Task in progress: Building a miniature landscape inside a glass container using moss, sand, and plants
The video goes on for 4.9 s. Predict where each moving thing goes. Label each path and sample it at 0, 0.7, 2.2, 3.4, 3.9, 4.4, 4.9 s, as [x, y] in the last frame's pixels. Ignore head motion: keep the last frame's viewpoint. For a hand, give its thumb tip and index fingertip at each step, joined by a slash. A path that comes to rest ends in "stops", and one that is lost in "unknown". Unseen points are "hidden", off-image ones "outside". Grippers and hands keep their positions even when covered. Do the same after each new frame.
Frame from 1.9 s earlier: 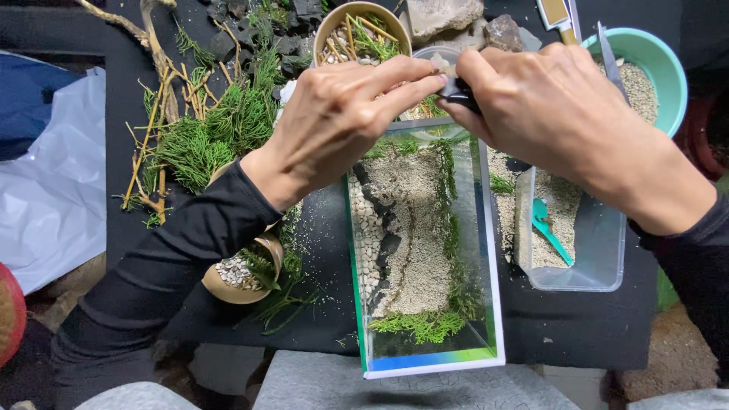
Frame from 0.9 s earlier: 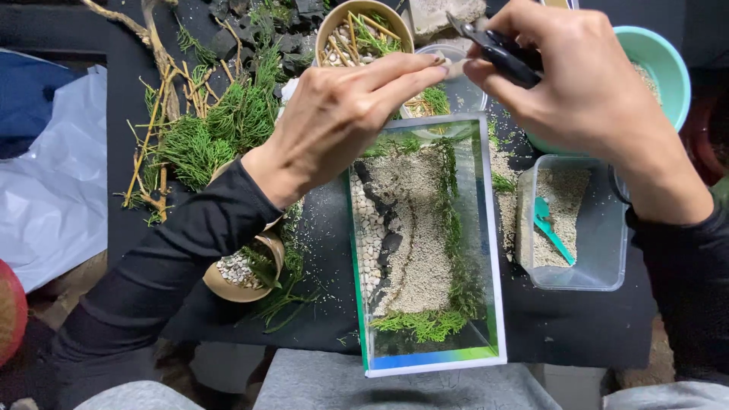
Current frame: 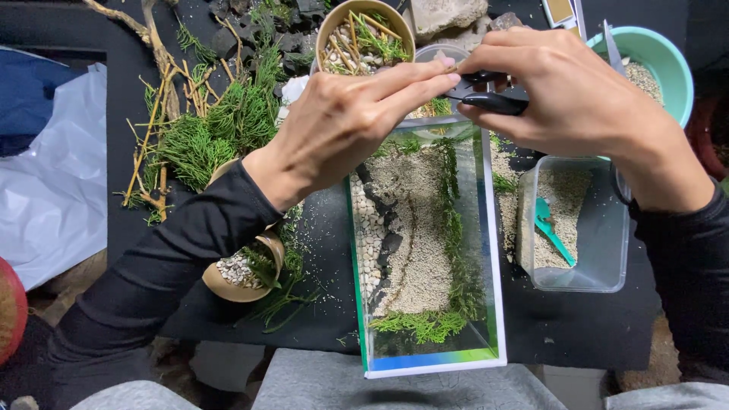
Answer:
black-handled cutting pliers: [484, 93] [479, 95] [502, 71] [495, 74] [602, 88] [669, 97] [659, 111]
left hand: [392, 92]/[451, 74] [396, 95]/[451, 80] [385, 78]/[445, 58] [350, 77]/[323, 58] [440, 136]/[416, 133] [450, 148]/[417, 142] [439, 143]/[407, 138]
right hand: [462, 112]/[457, 80] [460, 112]/[454, 90] [505, 87]/[516, 52] [439, 71]/[446, 45] [528, 96]/[556, 60] [642, 105]/[642, 65] [590, 109]/[593, 110]

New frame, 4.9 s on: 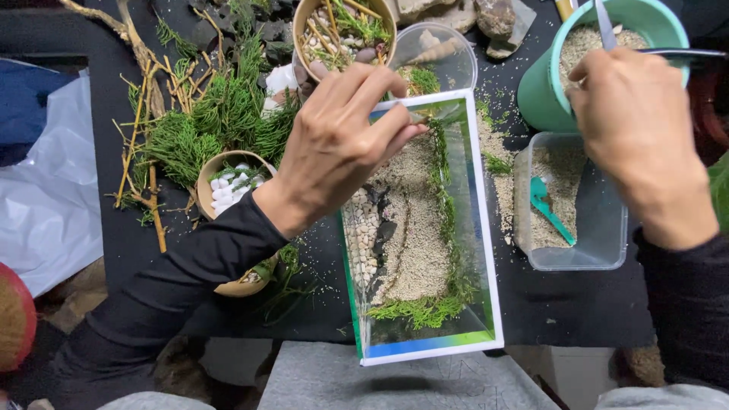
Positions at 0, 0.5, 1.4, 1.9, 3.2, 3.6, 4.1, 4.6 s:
left hand: [423, 125]/[390, 121] [420, 122]/[391, 119] [426, 128]/[393, 122] [431, 144]/[395, 118] [390, 140]/[380, 117] [389, 140]/[380, 119] [389, 140]/[380, 121] [407, 152]/[374, 138]
right hand: [583, 83]/[587, 83] [585, 85]/[591, 92] [481, 144]/[476, 127] [475, 142]/[465, 126] [409, 151]/[422, 164] [412, 154]/[421, 166] [413, 159]/[419, 169] [406, 157]/[418, 169]

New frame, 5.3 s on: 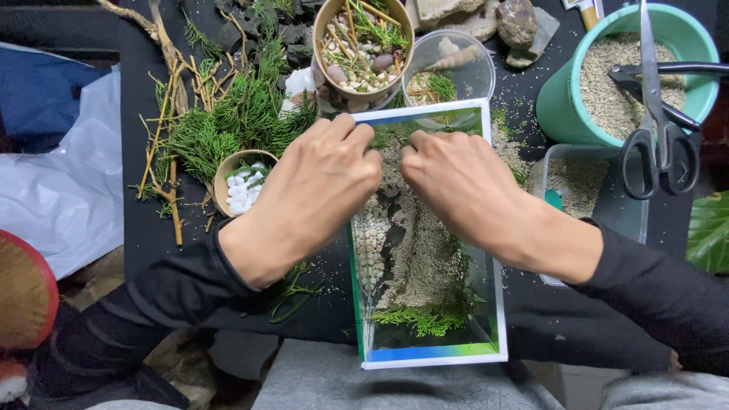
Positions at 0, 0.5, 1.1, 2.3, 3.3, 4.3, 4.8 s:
left hand: [352, 164]/[353, 172] [385, 167]/[363, 165] [370, 151]/[365, 159] [361, 142]/[355, 156] stops
right hand: [431, 163]/[430, 166] [444, 171]/[449, 169] [459, 162]/[451, 165] [427, 163]/[435, 168] [427, 164]/[432, 170] [436, 163]/[440, 171] [434, 164]/[443, 172]

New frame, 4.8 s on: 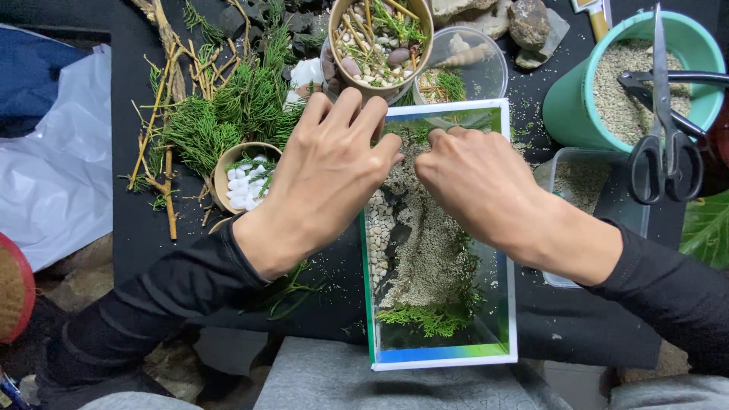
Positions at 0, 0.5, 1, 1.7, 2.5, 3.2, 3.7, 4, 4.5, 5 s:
right hand: [444, 165]/[453, 173] [435, 167]/[448, 175] [436, 165]/[443, 172] [434, 166]/[442, 175] [440, 172]/[445, 176] [442, 162]/[446, 174] [443, 161]/[446, 173] [444, 157]/[450, 175] [434, 173]/[443, 195] [423, 172]/[446, 192]

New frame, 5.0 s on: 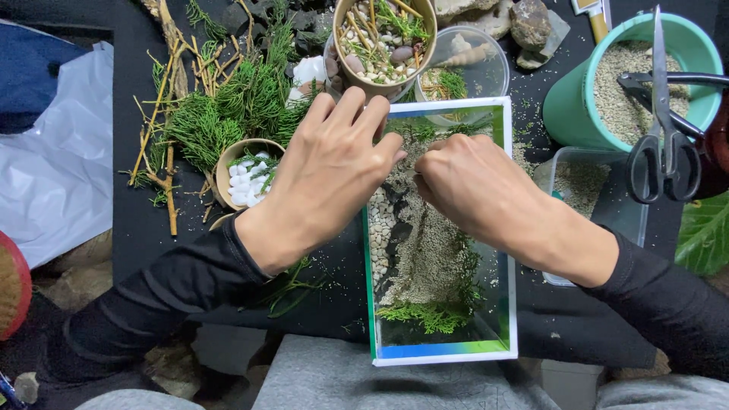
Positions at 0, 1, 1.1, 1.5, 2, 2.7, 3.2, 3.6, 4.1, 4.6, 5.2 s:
metal tweezers: hidden [420, 164] hidden hidden hidden [584, 5] outside [584, 120] [582, 165] [565, 101] [545, 65]
thin brown twig: hidden hidden hidden hidden hidden hidden hidden hidden hidden [273, 7] [351, 48]
left hand: [379, 138]/[371, 152] [377, 139]/[371, 154] [379, 140]/[371, 152] [380, 140]/[373, 151] [378, 140]/[371, 151] [376, 82]/[351, 68] [256, 79]/[249, 50] [192, 66]/[184, 41] [214, 64]/[204, 57] [255, 22]/[247, 9] [422, 65]/[423, 70]
right hand: [424, 170]/[447, 190] [444, 155]/[451, 177] [462, 155]/[454, 172] [457, 157]/[457, 168] [450, 161]/[454, 173] [561, 32]/outside [538, 40]/[557, 5] [575, 132]/[579, 117] [578, 181]/[572, 169] [538, 125]/[541, 105] [471, 79]/[477, 65]

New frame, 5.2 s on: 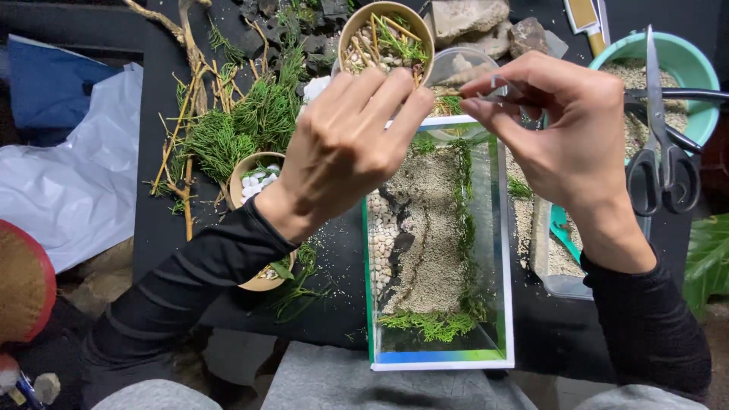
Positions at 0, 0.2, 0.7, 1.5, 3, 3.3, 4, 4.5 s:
black-handled cutting pliers: [661, 110] [661, 110] [661, 110] [661, 110] hidden hidden [497, 123] [489, 119]
metal tweezers: [505, 95] [488, 98] [464, 127] [656, 136] [610, 113] [610, 113] hidden hidden
thin brown twig: [353, 73] [379, 87] [457, 128] [460, 113] [451, 89] [456, 89] [448, 87] [449, 83]
left hand: [413, 89]/[414, 94] [428, 115]/[427, 113] [437, 121]/[435, 123] [431, 108]/[432, 116] [434, 105]/[454, 94] [427, 105]/[459, 88] stops
right hand: [460, 101]/[465, 88] [455, 110]/[461, 86] [469, 135]/[475, 124] [647, 124]/[654, 91] unknown

